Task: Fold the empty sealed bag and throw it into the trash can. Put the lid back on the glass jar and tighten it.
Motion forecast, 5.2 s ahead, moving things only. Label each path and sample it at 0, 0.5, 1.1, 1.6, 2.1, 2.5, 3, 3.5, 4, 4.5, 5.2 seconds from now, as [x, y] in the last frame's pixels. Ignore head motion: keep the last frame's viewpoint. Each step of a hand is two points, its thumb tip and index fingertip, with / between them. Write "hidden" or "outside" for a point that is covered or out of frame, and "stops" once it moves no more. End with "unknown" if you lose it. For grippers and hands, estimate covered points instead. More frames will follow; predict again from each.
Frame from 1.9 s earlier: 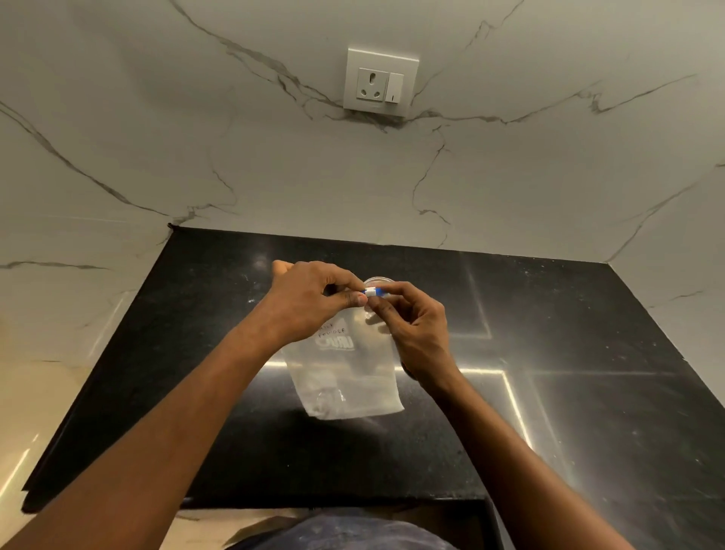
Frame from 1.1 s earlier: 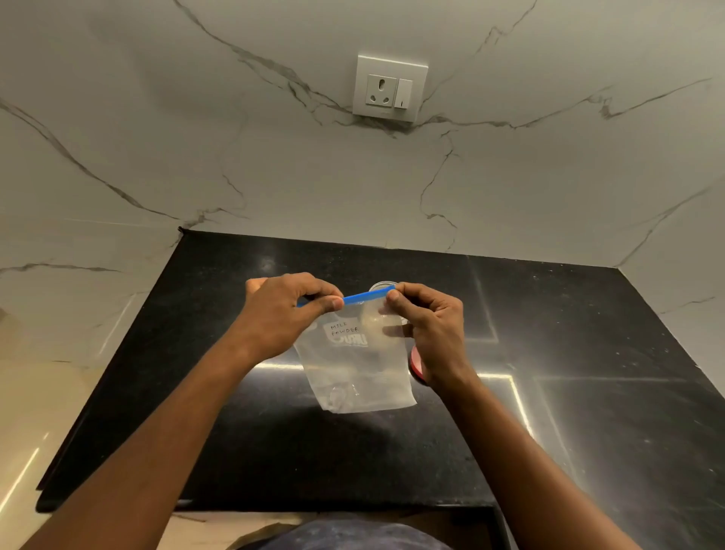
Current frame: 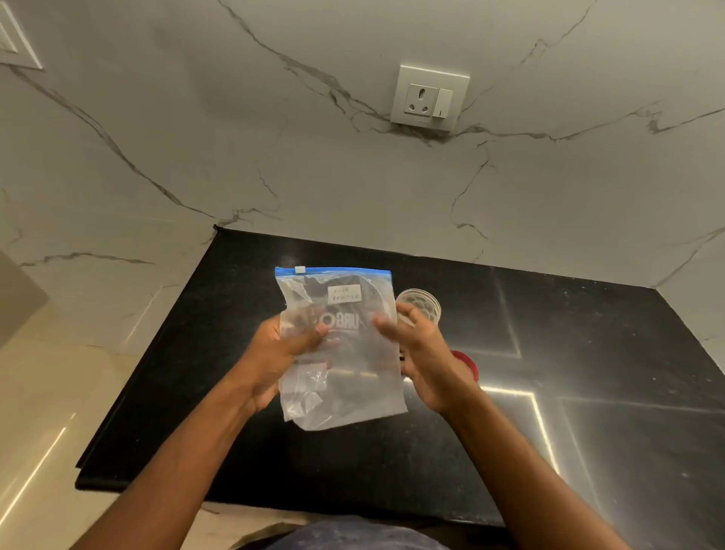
clear plastic bag with blue zipper: [340, 348] [334, 330] [319, 307] [263, 315] [212, 338] [111, 343] [13, 352] [140, 397] [113, 394] hidden hidden
left hand: [328, 329]/[329, 313] [285, 336]/[303, 317] [309, 322]/[316, 324] [285, 316]/[298, 309] [220, 330]/[237, 324] [133, 349]/[138, 349] [57, 365]/[46, 378] [138, 420]/[132, 407] [105, 407]/[107, 398] [30, 346]/[35, 335] [348, 379]/[347, 343]
right hand: [377, 320]/[379, 309] [383, 338]/[369, 326] [343, 303]/[349, 301] [293, 337]/[298, 286] [241, 401]/[233, 330] [149, 358]/[156, 348] [72, 360]/[73, 344] [161, 401]/[188, 383] [142, 404]/[159, 388] [71, 341]/[83, 337] [366, 372]/[372, 364]

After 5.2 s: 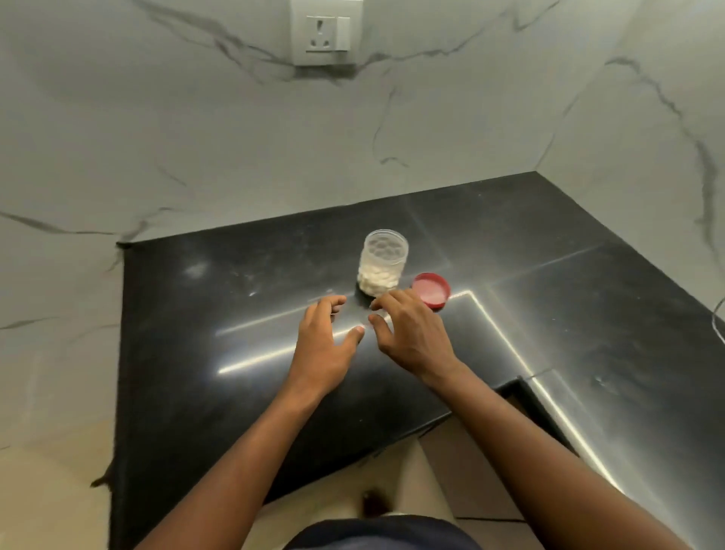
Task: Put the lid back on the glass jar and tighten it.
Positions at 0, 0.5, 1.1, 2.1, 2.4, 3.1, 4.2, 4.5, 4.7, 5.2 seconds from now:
red jar lid: [431, 290] [423, 291] [404, 220] [380, 245] [387, 244] [381, 244] [387, 245] stops
textured glass jar of white powder: [382, 263] [382, 263] [375, 267] [377, 280] stops
left hand: [364, 329]/[347, 299] [412, 295]/[356, 265] [414, 276]/[368, 246] [404, 277]/[370, 251] [402, 278]/[375, 246] stops
right hand: [375, 316]/[376, 308] [425, 307]/[415, 272] [395, 237]/[407, 218] [390, 259]/[361, 243] [362, 240]/[388, 233] [374, 264]/[364, 231] [404, 263]/[359, 238] [393, 270]/[358, 237] [365, 257]/[388, 234] [366, 245]/[394, 233]

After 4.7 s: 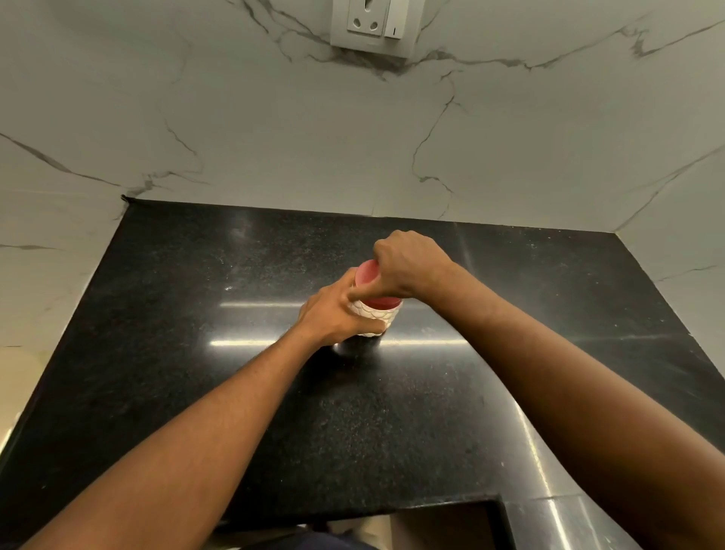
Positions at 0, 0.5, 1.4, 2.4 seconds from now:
right hand: [345, 291]/[387, 269] [351, 277]/[391, 270] [371, 312]/[362, 260] [362, 324]/[399, 275]

